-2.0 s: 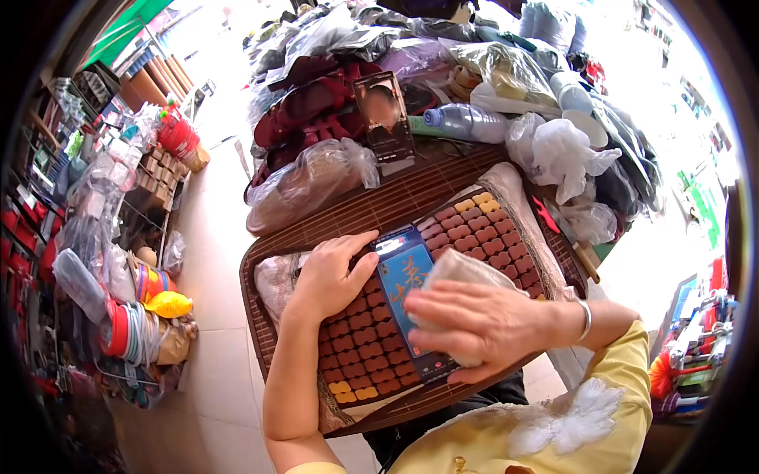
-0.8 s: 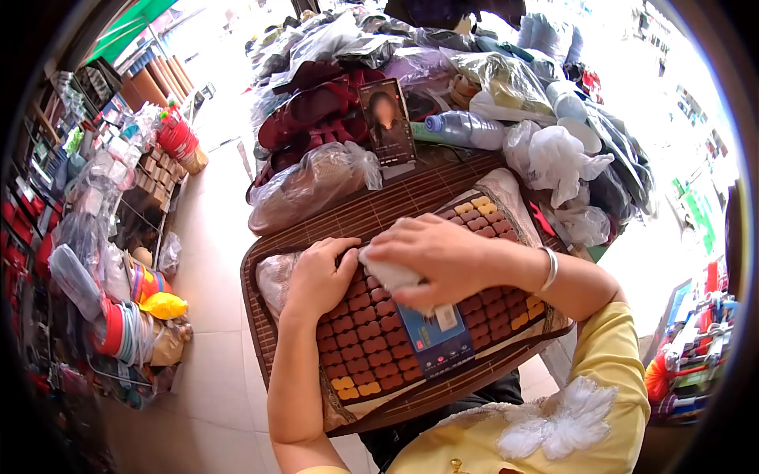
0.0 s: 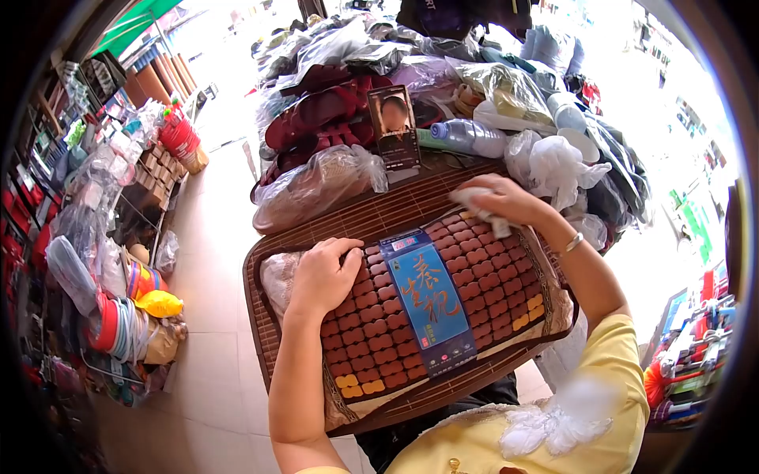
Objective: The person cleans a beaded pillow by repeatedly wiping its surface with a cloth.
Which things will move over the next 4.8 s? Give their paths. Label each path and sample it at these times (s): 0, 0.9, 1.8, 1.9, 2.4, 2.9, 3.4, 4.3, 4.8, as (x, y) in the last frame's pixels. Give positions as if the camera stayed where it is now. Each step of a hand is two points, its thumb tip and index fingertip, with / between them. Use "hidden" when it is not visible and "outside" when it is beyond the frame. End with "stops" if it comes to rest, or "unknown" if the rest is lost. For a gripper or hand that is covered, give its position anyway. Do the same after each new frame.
white cleaning cloth: (479, 206) (515, 239) (526, 217) (525, 215) (526, 228) (502, 280) (511, 247) (495, 233) (474, 255)
brown beaded pillow with blue label: (425, 301) (423, 298) (423, 300) (424, 299) (421, 300) (388, 303) stops
left hand: (355, 250)/(357, 245) (356, 251)/(357, 247) (355, 250)/(356, 244) (354, 251)/(355, 245) (354, 249)/(355, 245) (322, 253)/(324, 250) stops
right hand: (470, 199)/(458, 193) (535, 249)/(501, 221) (523, 211)/(515, 186) (526, 216)/(515, 190) (531, 229)/(515, 201) (513, 298)/(491, 272) (529, 258)/(502, 231) (499, 245)/(477, 212) (475, 275)/(451, 242)

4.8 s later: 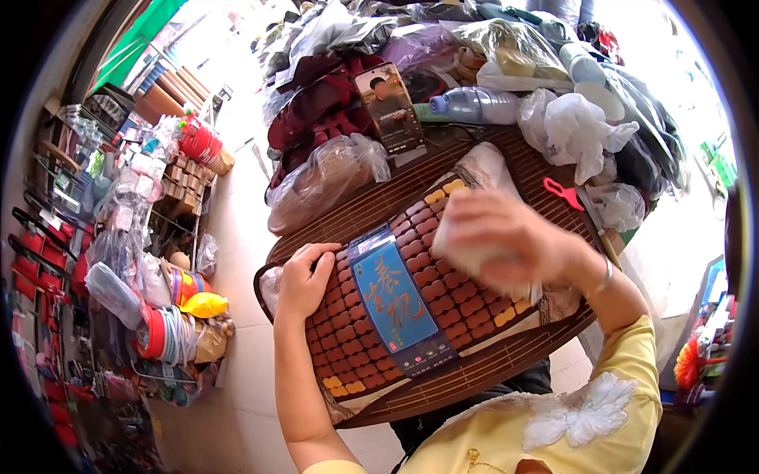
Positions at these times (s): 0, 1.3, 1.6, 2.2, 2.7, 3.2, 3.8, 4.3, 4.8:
white cleaning cloth: (477, 249) (501, 234) (427, 330) (423, 345) (452, 326) (518, 285) (558, 264) (548, 245) (515, 200)
right hand: (481, 270)/(447, 237) (511, 267)/(490, 209) (440, 368)/(404, 351) (431, 379)/(399, 369) (443, 368)/(421, 345) (508, 312)/(514, 271) (558, 274)/(552, 230) (554, 245)/(540, 212) (524, 206)/(496, 174)

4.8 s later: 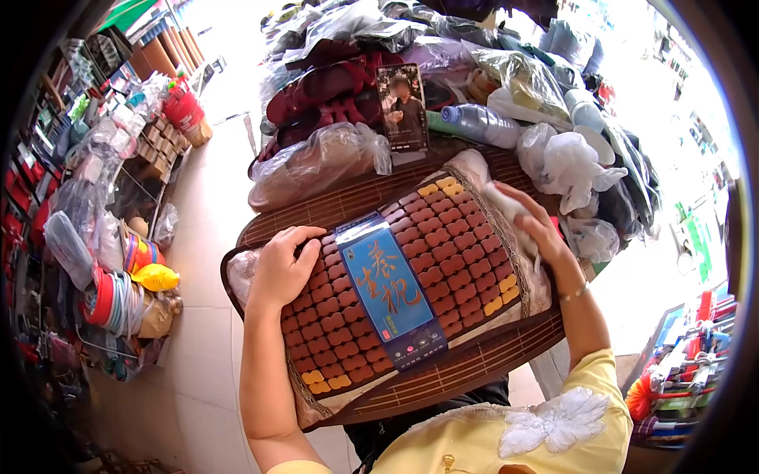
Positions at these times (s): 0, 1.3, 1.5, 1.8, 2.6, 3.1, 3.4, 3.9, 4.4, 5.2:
white cleaning cloth: (510, 216) (493, 198) (455, 304) (474, 206) (417, 301) (421, 277) (449, 240) (428, 281) (419, 308) (480, 204)
right hand: (519, 222)/(495, 189) (509, 210)/(483, 178) (482, 342)/(440, 325) (483, 211)/(453, 182) (445, 330)/(398, 314) (439, 309)/(408, 285) (452, 257)/(437, 220) (447, 314)/(420, 287) (444, 344)/(404, 336) (488, 208)/(463, 183)

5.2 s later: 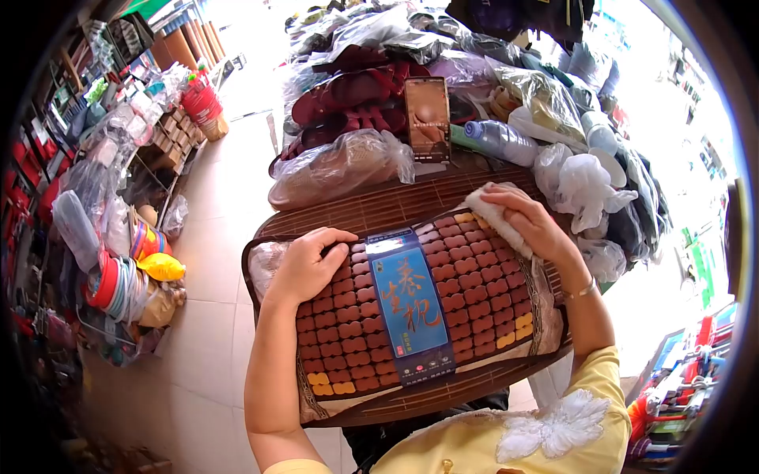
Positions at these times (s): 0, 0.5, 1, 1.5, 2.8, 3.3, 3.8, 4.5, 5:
white cleaning cloth: (498, 218) (488, 243) (440, 283) (400, 288) (402, 254) (399, 256) (419, 267) (478, 237) (462, 299)
right hand: (505, 223)/(484, 197) (490, 268)/(474, 228) (461, 322)/(426, 291) (418, 314)/(378, 285) (395, 254)/(386, 228) (393, 256)/(382, 227) (431, 286)/(407, 242) (487, 254)/(467, 217) (477, 338)/(449, 302)

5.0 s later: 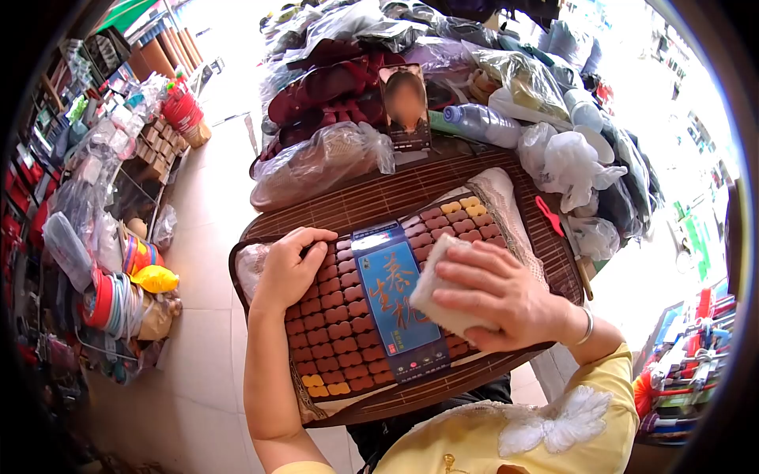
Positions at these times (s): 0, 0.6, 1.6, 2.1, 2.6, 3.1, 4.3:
white cleaning cloth: (451, 288) (451, 308) hidden hidden (446, 293) (517, 267) (512, 311)
right hand: (469, 328)/(437, 293) (460, 354)/(438, 319) unknown

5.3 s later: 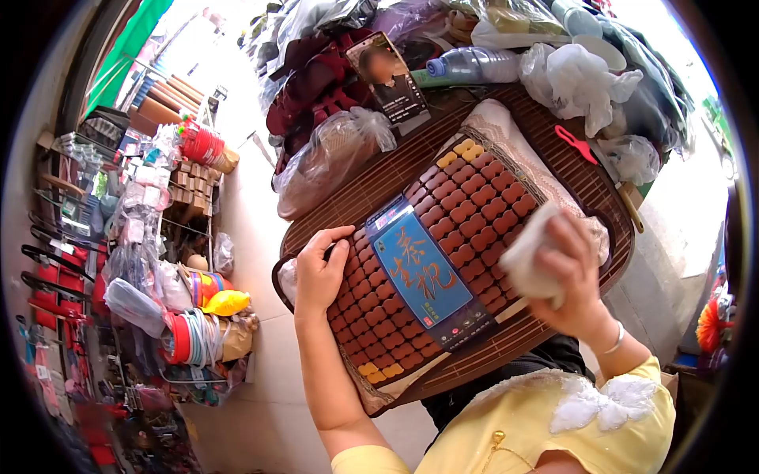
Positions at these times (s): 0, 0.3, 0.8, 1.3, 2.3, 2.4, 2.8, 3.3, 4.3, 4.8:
white cleaning cloth: (534, 256) (519, 249) (538, 218) (494, 134) (442, 170) (445, 154) (449, 246) (456, 305) (467, 182) (468, 144)
right hand: (529, 290)/(536, 255) (527, 287)/(527, 245) (550, 256)/(536, 207) (518, 169)/(483, 136) (473, 193)/(427, 171) (463, 171)/(425, 151) (492, 262)/(441, 246) (504, 308)/(456, 311) (505, 209)/(475, 197) (492, 173)/(467, 153)

